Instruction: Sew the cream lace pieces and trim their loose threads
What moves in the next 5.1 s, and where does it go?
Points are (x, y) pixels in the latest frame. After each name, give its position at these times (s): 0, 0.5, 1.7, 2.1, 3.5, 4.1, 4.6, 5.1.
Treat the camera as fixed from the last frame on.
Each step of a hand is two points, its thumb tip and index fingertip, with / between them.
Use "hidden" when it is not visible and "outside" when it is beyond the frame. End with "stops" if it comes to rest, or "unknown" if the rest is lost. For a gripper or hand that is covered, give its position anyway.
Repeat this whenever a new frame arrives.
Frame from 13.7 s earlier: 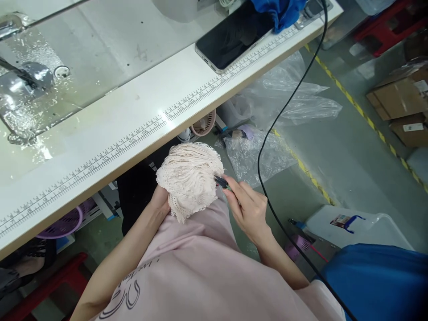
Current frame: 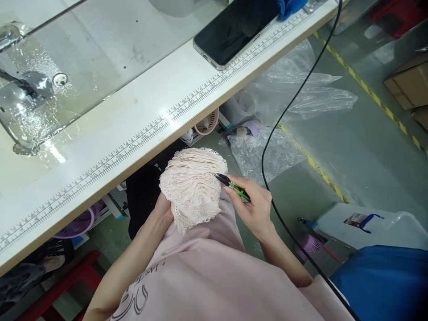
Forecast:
green and black thread snips: (233, 186) (231, 185) (232, 191) (232, 193) (229, 192) (225, 197) stops
right hand: (226, 188)/(225, 177) (226, 186)/(223, 178) (224, 193)/(220, 187) (223, 196)/(221, 189) (223, 193)/(219, 188) (216, 200)/(216, 190) (214, 197)/(213, 189) (216, 196)/(213, 188)

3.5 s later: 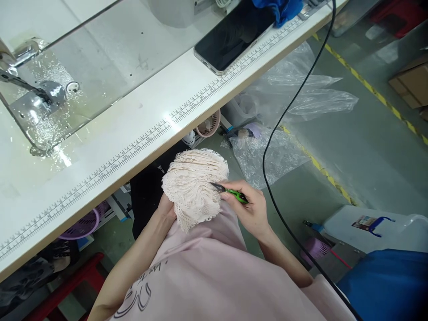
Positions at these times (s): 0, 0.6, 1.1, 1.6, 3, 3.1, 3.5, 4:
bundle of cream lace pieces: (195, 186) (193, 184) (192, 183) hidden (188, 181) stops
green and black thread snips: (230, 192) (226, 196) (223, 194) (223, 193) (222, 194) (221, 193) (231, 189) (220, 201)
right hand: (224, 193)/(221, 187) (217, 200)/(217, 190) (215, 197)/(215, 188) (217, 195)/(214, 187) (215, 196)/(210, 188) (214, 196)/(210, 188) (224, 192)/(221, 185) (213, 203)/(211, 193)

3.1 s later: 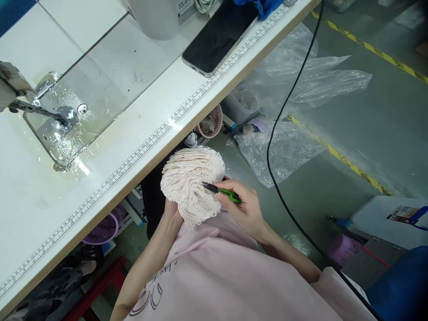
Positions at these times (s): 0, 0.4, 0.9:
green and black thread snips: (223, 192) (232, 186) (221, 199)
right hand: (216, 194)/(211, 187) (224, 190)/(221, 183) (215, 202)/(212, 192)

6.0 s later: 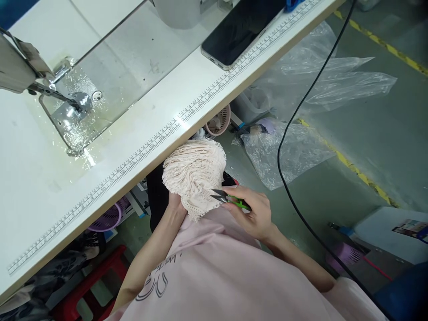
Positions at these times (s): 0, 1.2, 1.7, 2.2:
green and black thread snips: (231, 200) (237, 187) (237, 190) (250, 181)
right hand: (225, 203)/(223, 193) (228, 189)/(225, 181) (220, 197)/(223, 183) (235, 176)/(238, 183)

